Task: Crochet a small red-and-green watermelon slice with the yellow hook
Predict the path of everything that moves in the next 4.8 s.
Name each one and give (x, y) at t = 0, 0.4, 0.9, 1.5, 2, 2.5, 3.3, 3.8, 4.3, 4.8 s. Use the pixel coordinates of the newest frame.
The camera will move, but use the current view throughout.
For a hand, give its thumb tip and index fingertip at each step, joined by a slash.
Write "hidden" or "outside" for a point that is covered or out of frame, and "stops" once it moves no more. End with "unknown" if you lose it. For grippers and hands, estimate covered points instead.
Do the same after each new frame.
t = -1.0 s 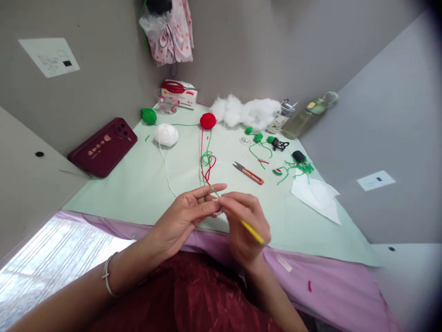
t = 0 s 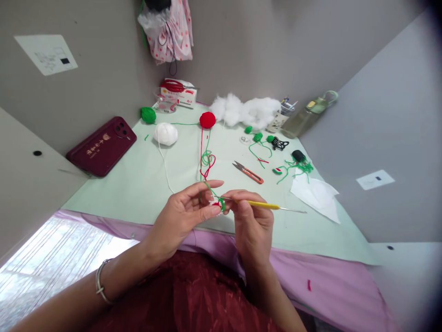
yellow crochet hook: (263, 206) (273, 203) (272, 240) (270, 218) (274, 220) (278, 217) (264, 255) (246, 261) (278, 213) (243, 241)
crocheted watermelon slice: (219, 206) (219, 211) (217, 208) (222, 208) (220, 218) (226, 212) (217, 209) (217, 207) (215, 208) (214, 213)
left hand: (225, 207)/(223, 182) (221, 204)/(225, 187) (219, 204)/(222, 186) (208, 188)/(224, 181) (215, 190)/(226, 182) (228, 209)/(236, 192) (211, 202)/(218, 194) (222, 206)/(222, 186) (216, 201)/(220, 185) (223, 202)/(224, 184)
right hand: (239, 200)/(233, 200) (251, 202)/(240, 205) (238, 220)/(227, 215) (241, 208)/(229, 208) (243, 214)/(230, 216) (247, 212)/(239, 213) (230, 222)/(219, 215) (225, 222)/(213, 215) (248, 207)/(239, 208) (227, 209)/(219, 203)

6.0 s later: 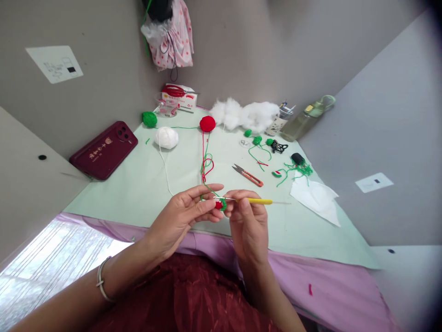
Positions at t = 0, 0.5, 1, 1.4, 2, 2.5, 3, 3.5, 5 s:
yellow crochet hook: (259, 201) (276, 211) (252, 245) (257, 228) (251, 208) (233, 198) (230, 213) (206, 209) (196, 268)
crocheted watermelon slice: (220, 205) (218, 208) (216, 211) (220, 212) (216, 208) (199, 206) (191, 217) (182, 204) (164, 238)
orange thread snips: (249, 175) (249, 175) (249, 175) (249, 175) (249, 175) (249, 175) (249, 175) (249, 175) (183, 239)
left hand: (222, 199)/(224, 189) (220, 203)/(220, 187) (220, 202)/(222, 186) (223, 204)/(223, 186) (220, 199)/(219, 200) (204, 196)/(205, 193) (196, 203)/(197, 202) (186, 189)/(180, 192) (152, 232)/(150, 240)
right hand: (241, 198)/(233, 199) (248, 207)/(236, 210) (229, 216)/(217, 210) (226, 210)/(216, 205) (227, 201)/(218, 200) (209, 204)/(203, 195) (192, 210)/(195, 208) (211, 188)/(205, 197) (187, 243)/(174, 256)

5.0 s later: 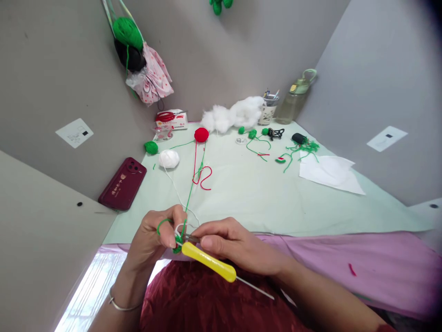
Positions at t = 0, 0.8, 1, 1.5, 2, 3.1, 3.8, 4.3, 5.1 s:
yellow crochet hook: (209, 262) (208, 264) (210, 265) (206, 252) (235, 217) (241, 200) (243, 195) (247, 194) (231, 245)
crocheted watermelon slice: (178, 243) (177, 243) (180, 243) (177, 233) (204, 212) (210, 210) (211, 212) (208, 207) (206, 213)
orange thread snips: (193, 240) (192, 238) (194, 239) (226, 194) (243, 169) stops
left hand: (167, 240)/(167, 247) (167, 241)/(167, 246) (171, 242)/(168, 248) (173, 222)/(171, 231) (203, 200)/(206, 196) (208, 204)/(204, 186) (206, 202)/(205, 187) (204, 200)/(205, 189) (210, 207)/(204, 189)
right hand: (195, 242)/(192, 258) (202, 236)/(210, 260) (200, 236)/(214, 260) (215, 203)/(209, 217) (211, 212)/(199, 204) (219, 202)/(212, 204) (222, 201)/(217, 211) (225, 195)/(216, 199) (216, 220)/(200, 216)

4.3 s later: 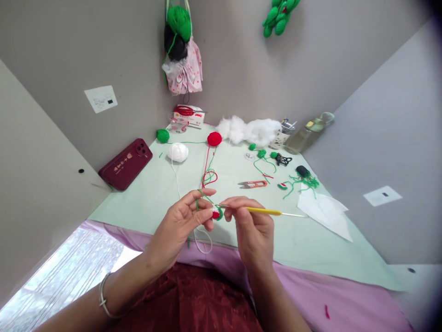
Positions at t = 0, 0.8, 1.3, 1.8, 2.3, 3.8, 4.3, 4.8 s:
yellow crochet hook: (262, 211) (235, 259) (255, 227) (253, 216) (262, 207) (270, 208) (241, 256) (231, 249)
left hand: (216, 205)/(217, 193) (220, 213)/(215, 193) (219, 210)/(217, 188) (220, 208)/(220, 195) (216, 211)/(223, 194) (219, 208)/(222, 196) stops
right hand: (238, 206)/(229, 208) (222, 228)/(210, 219) (224, 216)/(215, 211) (229, 210)/(221, 210) (242, 206)/(233, 210) (248, 207)/(237, 212) (226, 221)/(216, 216) (225, 218)/(215, 212)

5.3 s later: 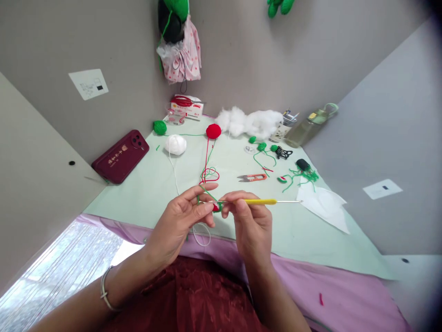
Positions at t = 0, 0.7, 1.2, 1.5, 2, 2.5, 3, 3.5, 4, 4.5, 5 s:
yellow crochet hook: (259, 201) (255, 248) (269, 233) (252, 247) (265, 210) (268, 210) (260, 200) (268, 217) (263, 207) (252, 217) (226, 255)
crocheted watermelon slice: (218, 207) (213, 208) (214, 208) (212, 208) (208, 210) (208, 204) (217, 207) (213, 208) (213, 211) (212, 212) (216, 214)
right hand: (236, 200)/(227, 201) (227, 225)/(216, 218) (235, 217)/(222, 218) (227, 220)/(214, 217) (235, 207)/(224, 207) (235, 205)/(225, 204) (240, 197)/(231, 200) (239, 210)/(226, 210) (239, 205)/(228, 205) (226, 210)/(215, 208) (217, 221)/(209, 211)

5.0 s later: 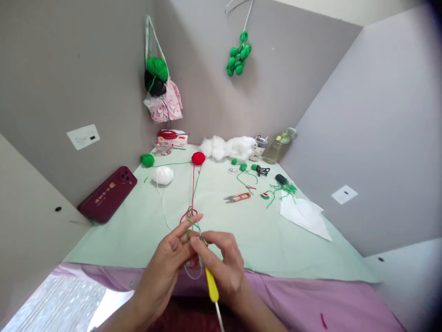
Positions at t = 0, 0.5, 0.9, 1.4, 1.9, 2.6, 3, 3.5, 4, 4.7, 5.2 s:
yellow crochet hook: (211, 282) (237, 229) (242, 231) (209, 288) (231, 241) (235, 228) (238, 226) (210, 285) (226, 261) (232, 233) (248, 238)
crocheted watermelon slice: (202, 241) (202, 237) (199, 237) (192, 238) (200, 238) (200, 236) (197, 242) (198, 238) stops
left hand: (200, 232)/(200, 215) (204, 231)/(203, 217) (201, 230)/(201, 217) (195, 233)/(192, 214) (203, 232)/(199, 213) (200, 230)/(199, 217) (194, 229)/(198, 222) (198, 234)/(198, 215) (199, 231)/(200, 216) (197, 233)/(198, 221) (198, 233)/(197, 231)
right hand: (203, 248)/(194, 240) (216, 228)/(207, 231) (221, 230)/(210, 234) (196, 251)/(184, 242) (207, 237)/(196, 235) (214, 228)/(206, 230) (220, 229)/(208, 234) (202, 254)/(189, 242) (204, 242)/(193, 234) (213, 232)/(204, 233) (224, 231)/(214, 230)

